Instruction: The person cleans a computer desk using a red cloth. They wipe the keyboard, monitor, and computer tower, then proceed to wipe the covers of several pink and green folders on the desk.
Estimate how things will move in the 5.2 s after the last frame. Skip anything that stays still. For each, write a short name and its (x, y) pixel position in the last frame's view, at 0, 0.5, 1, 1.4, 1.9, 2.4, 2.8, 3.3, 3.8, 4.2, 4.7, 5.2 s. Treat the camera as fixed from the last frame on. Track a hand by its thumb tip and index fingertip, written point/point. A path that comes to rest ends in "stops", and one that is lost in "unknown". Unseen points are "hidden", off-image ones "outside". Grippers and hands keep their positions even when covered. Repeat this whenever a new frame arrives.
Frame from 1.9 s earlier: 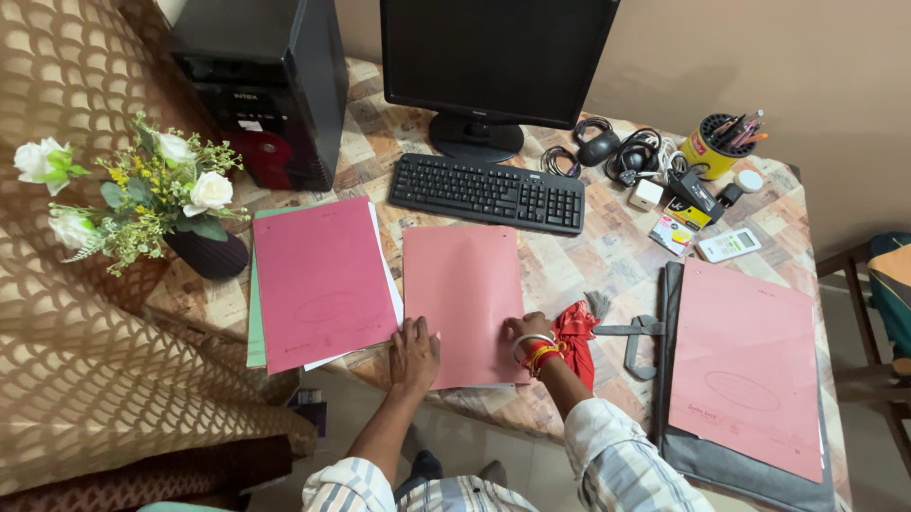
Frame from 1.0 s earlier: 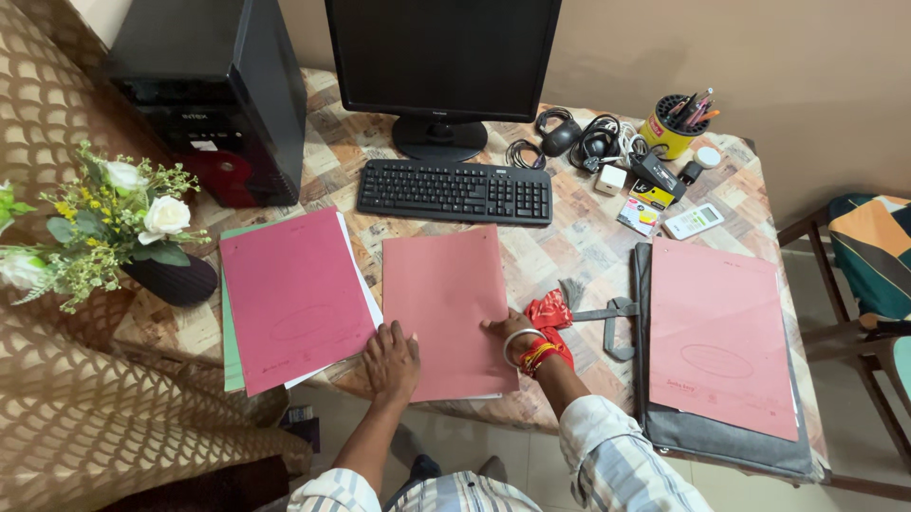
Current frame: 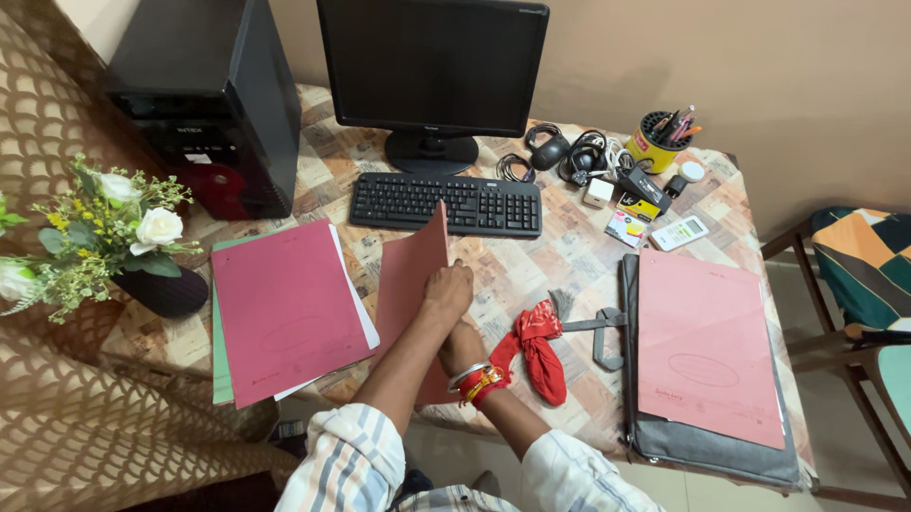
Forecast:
light pink folder: (416, 306) (467, 270) (471, 308) (502, 298) (595, 298) (677, 320) (682, 320) (679, 325) (678, 325) (701, 333) stops
left hand: (465, 276)/(463, 280) (447, 256)/(468, 225) (417, 295)/(435, 274) (450, 291)/(468, 272) (529, 310)/(547, 294) (602, 324)/(624, 313) (604, 329)/(622, 319) (598, 335)/(618, 320) (614, 349)/(617, 322) (602, 334)/(602, 309) (504, 307)/(499, 288) (324, 322)/(301, 307)
right hand: (436, 334)/(439, 330) (506, 288)/(484, 293) (513, 314)/(529, 278) (540, 321)/(551, 289) (627, 327)/(642, 295) (702, 353)/(723, 322) (705, 353)/(722, 319) (701, 357)/(724, 329) (699, 359)/(718, 330) (662, 359)/(691, 329) (593, 301)/(605, 271) (400, 334)/(407, 302)

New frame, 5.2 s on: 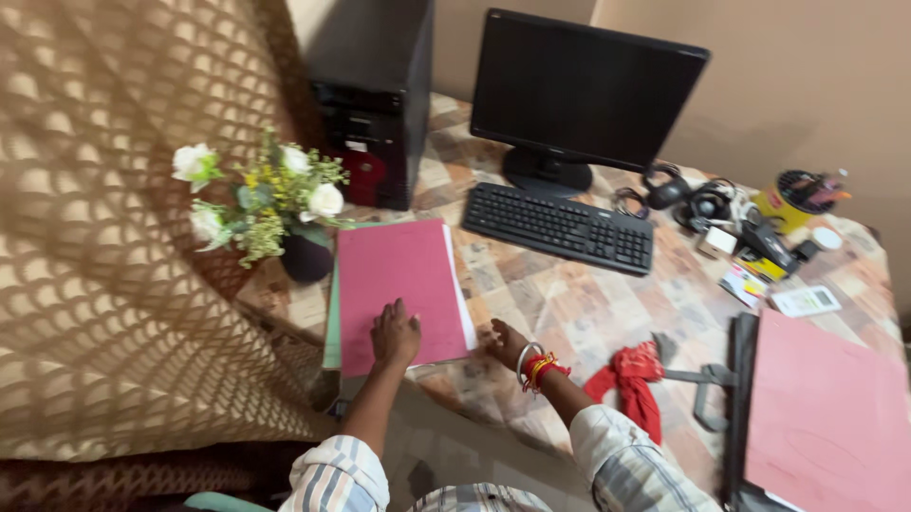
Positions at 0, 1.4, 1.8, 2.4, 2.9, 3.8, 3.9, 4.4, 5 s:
dark pink folder: (400, 294) (418, 302) (455, 311) (534, 336) (541, 341) stops
red cloth: (631, 385) (631, 385) (631, 385) (631, 385) (633, 391) (634, 380) (627, 384) (608, 299) (575, 273)
left hand: (417, 317)/(399, 299) (378, 328)/(379, 304) (413, 333)/(418, 312) (485, 356)/(497, 338) (505, 363)/(501, 341) (517, 372)/(508, 345) (516, 370)/(509, 344) (516, 358)/(513, 334) (510, 350)/(509, 321)
right hand: (482, 344)/(491, 315) (470, 341)/(479, 293) (505, 357)/(510, 313) (577, 393)/(592, 356) (601, 384)/(612, 354) (624, 360)/(625, 338) (619, 401)/(611, 363) (609, 322)/(611, 296) (562, 295)/(583, 278)

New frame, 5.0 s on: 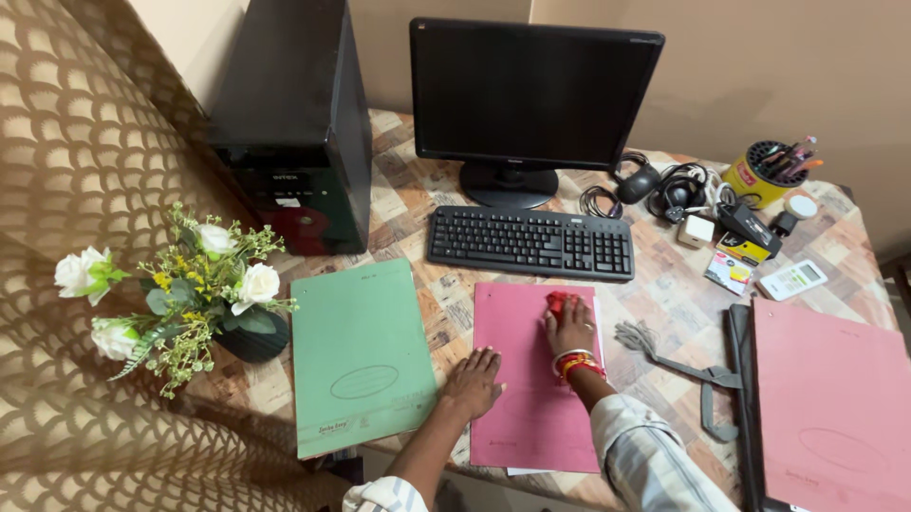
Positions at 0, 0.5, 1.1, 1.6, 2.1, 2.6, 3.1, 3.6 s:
red cloth: (561, 303) (492, 292) (485, 313) (482, 422) (545, 411) (592, 389) (579, 400) (549, 386)
left hand: (502, 385)/(496, 351) (504, 390)/(497, 353) (460, 335)/(457, 323) (490, 364)/(477, 339) (527, 422)/(520, 376) (534, 442)/(514, 383) (532, 442)/(517, 384) (529, 412)/(510, 360)
right hand: (548, 311)/(567, 289) (508, 308)/(492, 285) (493, 340)/(477, 316) (486, 454)/(467, 425) (549, 431)/(538, 394) (587, 397)/(592, 368) (584, 416)/(578, 378) (548, 398)/(545, 367)

